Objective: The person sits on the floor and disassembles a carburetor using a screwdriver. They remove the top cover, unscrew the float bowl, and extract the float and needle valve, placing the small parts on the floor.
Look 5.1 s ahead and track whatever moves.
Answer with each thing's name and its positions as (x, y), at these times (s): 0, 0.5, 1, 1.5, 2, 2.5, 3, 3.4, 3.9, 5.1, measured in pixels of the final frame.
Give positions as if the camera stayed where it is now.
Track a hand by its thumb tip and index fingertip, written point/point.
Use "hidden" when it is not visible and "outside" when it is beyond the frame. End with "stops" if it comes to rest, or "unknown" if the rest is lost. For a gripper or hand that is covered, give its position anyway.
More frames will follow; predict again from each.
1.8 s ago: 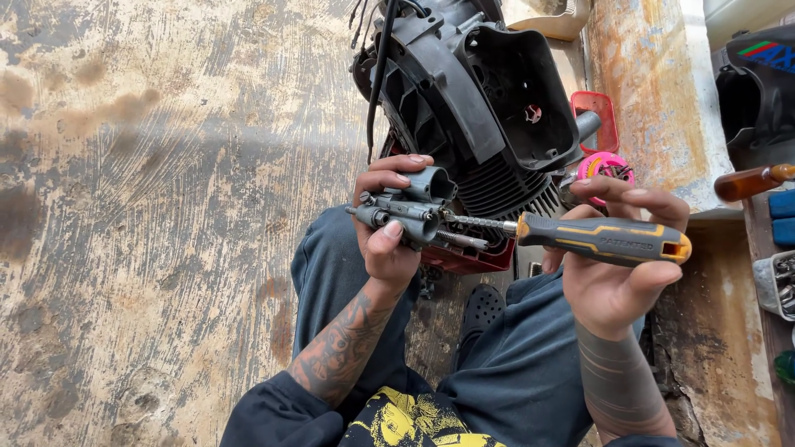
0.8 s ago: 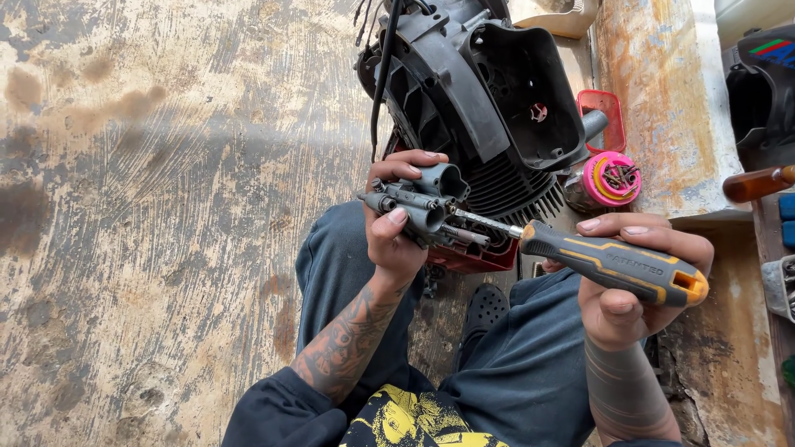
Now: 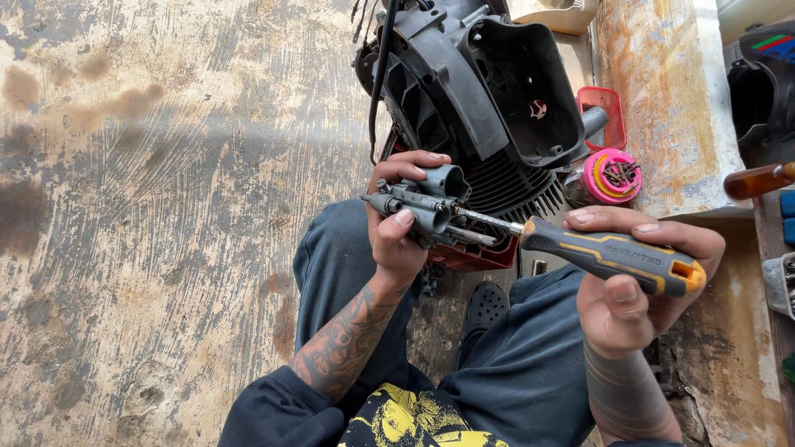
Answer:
gray metal carburetor: (424, 206) (438, 217) (442, 221) stops
gray and orange screwdriver: (584, 248) (595, 263) (587, 288) (617, 274) (613, 277) (612, 277) (616, 276) (615, 278) (614, 279) (612, 284)
left hand: (408, 217)/(423, 179) (432, 230)/(443, 190) (430, 229)/(446, 191) (428, 237)/(443, 197) stops
right hand: (632, 281)/(656, 232) (716, 299)/(660, 271) (676, 360)/(645, 319) (759, 322)/(690, 296) (759, 324)/(684, 299) (749, 323)/(683, 303) (766, 324)/(692, 302) (760, 327)/(687, 304) (764, 337)/(685, 307) (757, 341)/(682, 315)

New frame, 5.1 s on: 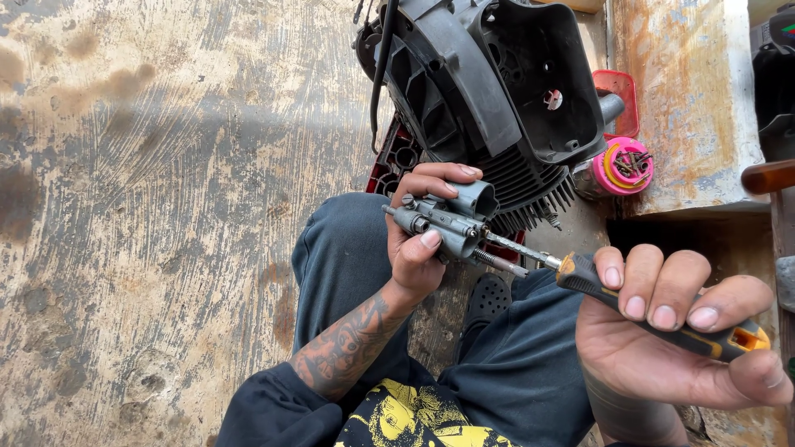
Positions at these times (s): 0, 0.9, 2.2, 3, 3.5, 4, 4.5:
gray metal carburetor: (447, 222) (456, 234) (468, 235) (487, 245) (489, 243) (483, 240) (489, 244)
gray and orange screwdriver: (627, 292) (638, 307) (634, 316) (601, 255) (606, 226) (596, 222) (600, 240)
left hand: (436, 238)/(454, 197) (449, 256)/(463, 216) (443, 231)/(473, 204) (461, 212)/(491, 209) (462, 210)/(490, 208) (458, 208)/(488, 205) (464, 210)/(491, 210)
right hand: (784, 360)/(702, 327) (784, 371)/(710, 344) (755, 422)/(733, 323) (679, 303)/(733, 257) (658, 242)/(701, 189) (655, 239)/(679, 184) (641, 260)/(691, 209)

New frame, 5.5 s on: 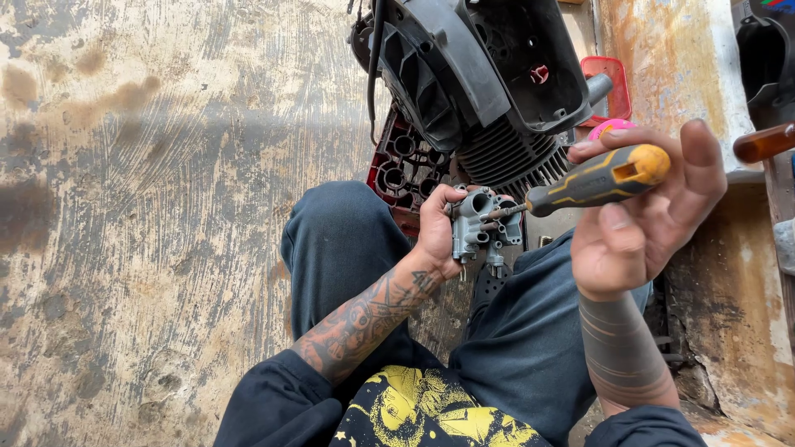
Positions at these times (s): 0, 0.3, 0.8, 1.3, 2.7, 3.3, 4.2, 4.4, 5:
gray metal carburetor: (483, 225) (482, 224) (480, 221) (479, 221) (482, 223) (466, 214) (469, 218) stops
gray and orange screwdriver: (581, 186) (571, 176) (577, 179) (566, 166) (622, 194) (522, 216) (521, 222) (518, 226) (534, 227)
left hand: (456, 194)/(488, 191) (456, 191)/(486, 190) (451, 190)/(482, 188) (450, 188)/(480, 187) (454, 191)/(486, 187) (441, 183)/(471, 173) (444, 181)/(474, 176) (446, 181)/(478, 176) (452, 184)/(485, 183)
right hand: (605, 208)/(692, 128) (535, 195)/(650, 116) (549, 209)/(614, 116) (530, 216)/(585, 121) (600, 215)/(645, 137) (492, 216)/(505, 194) (491, 212)/(504, 189) (496, 214)/(501, 195) (506, 215)/(510, 193)

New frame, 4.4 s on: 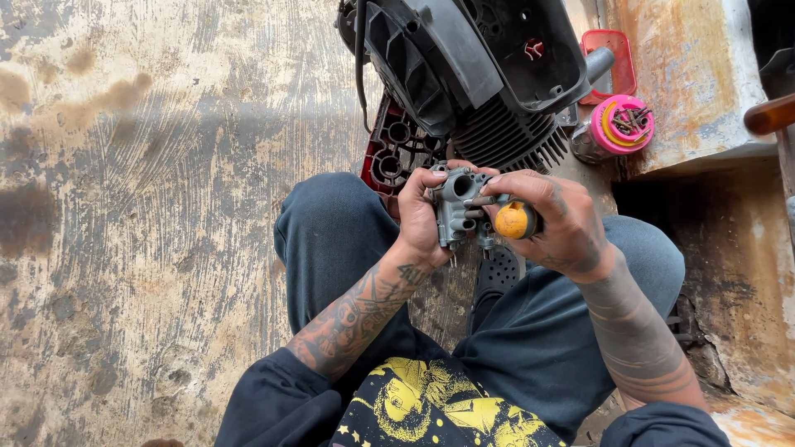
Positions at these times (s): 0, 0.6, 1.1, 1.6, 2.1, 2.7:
gray and orange screwdriver: (513, 216) (530, 216) (519, 203) (509, 209) stops
right hand: (491, 204)/(495, 184) (501, 205)/(503, 182) (491, 203)/(500, 169) (488, 205)/(491, 176) (497, 199)/(497, 178) (495, 213)/(498, 173)

